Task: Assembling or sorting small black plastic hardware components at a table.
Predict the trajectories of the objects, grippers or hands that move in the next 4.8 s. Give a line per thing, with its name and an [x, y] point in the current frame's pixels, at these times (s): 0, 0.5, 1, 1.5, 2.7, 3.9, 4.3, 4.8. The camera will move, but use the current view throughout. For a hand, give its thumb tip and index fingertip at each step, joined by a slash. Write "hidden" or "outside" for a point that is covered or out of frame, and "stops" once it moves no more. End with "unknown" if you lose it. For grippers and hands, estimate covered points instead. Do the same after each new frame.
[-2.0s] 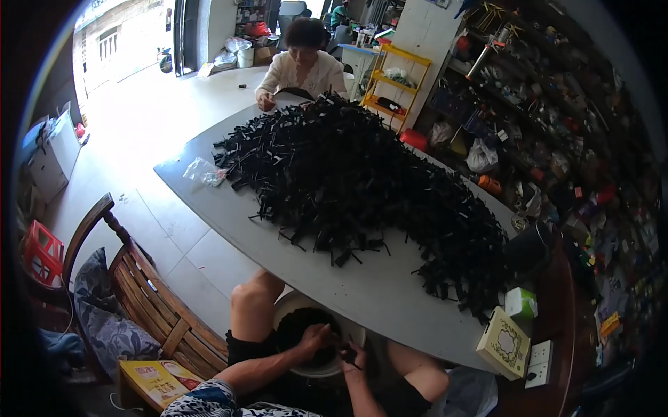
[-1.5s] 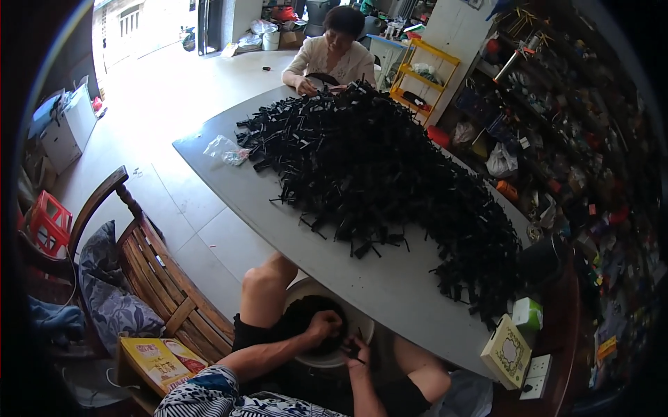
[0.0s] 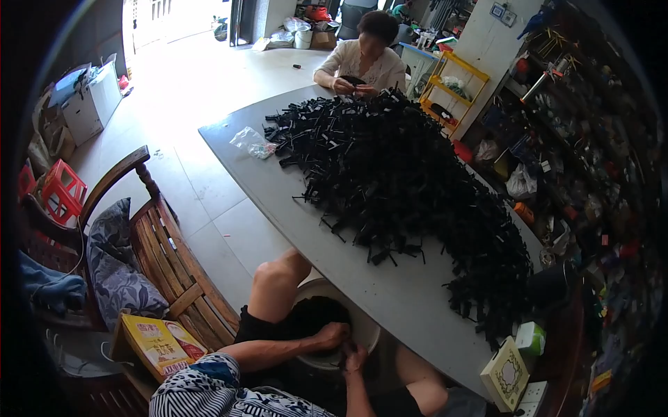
bunch of black plastic parts with stems: [350, 349] [351, 348] [350, 346] [358, 356] [349, 345] [365, 347] [366, 351] [381, 354]
right hand: [345, 342]/[345, 344] [345, 346]/[345, 341] [347, 343]/[345, 339] [360, 341]/[358, 339] [344, 342]/[349, 338] [357, 340]/[361, 339] [375, 341]/[375, 341] [374, 346]/[375, 343]

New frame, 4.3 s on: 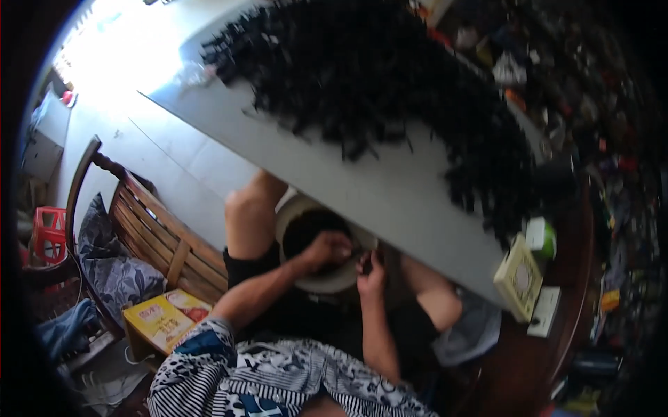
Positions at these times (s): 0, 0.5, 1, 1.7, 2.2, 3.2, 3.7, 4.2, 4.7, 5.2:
bunch of black plastic parts with stems: [366, 266] [382, 267] [370, 265] [364, 259] [359, 271] [352, 265] [349, 269] [358, 271] [370, 283] [363, 280]
left hand: [349, 256]/[351, 248] [346, 257]/[349, 254] [350, 258]/[354, 254] [348, 255]/[349, 247] [352, 265]/[354, 257] [346, 248]/[343, 254] [335, 233]/[334, 230] [351, 262]/[362, 249] [351, 253]/[354, 249] [353, 266]/[355, 260]
right hand: [373, 252]/[374, 253] [373, 259]/[373, 256] [361, 261]/[365, 259] [358, 249]/[360, 253] [364, 254]/[360, 254] [343, 261]/[352, 257] [359, 251]/[350, 250] [374, 249]/[358, 249] [378, 260]/[373, 255] [357, 262]/[364, 259]

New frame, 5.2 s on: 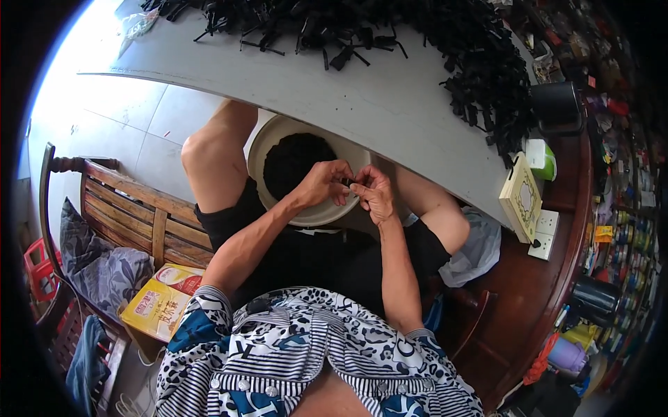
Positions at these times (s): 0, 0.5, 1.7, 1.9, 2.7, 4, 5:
left hand: [348, 189]/[350, 181] [345, 183]/[346, 177] [350, 186]/[347, 181] [341, 183]/[336, 180] [339, 175]/[334, 181] [347, 183]/[352, 180] [343, 185]/[342, 178]
right hand: [352, 184]/[360, 180] [351, 176]/[357, 182] [360, 175]/[359, 171] [348, 180]/[347, 172] [336, 188]/[347, 187] [361, 181]/[361, 183] [353, 167]/[352, 176]

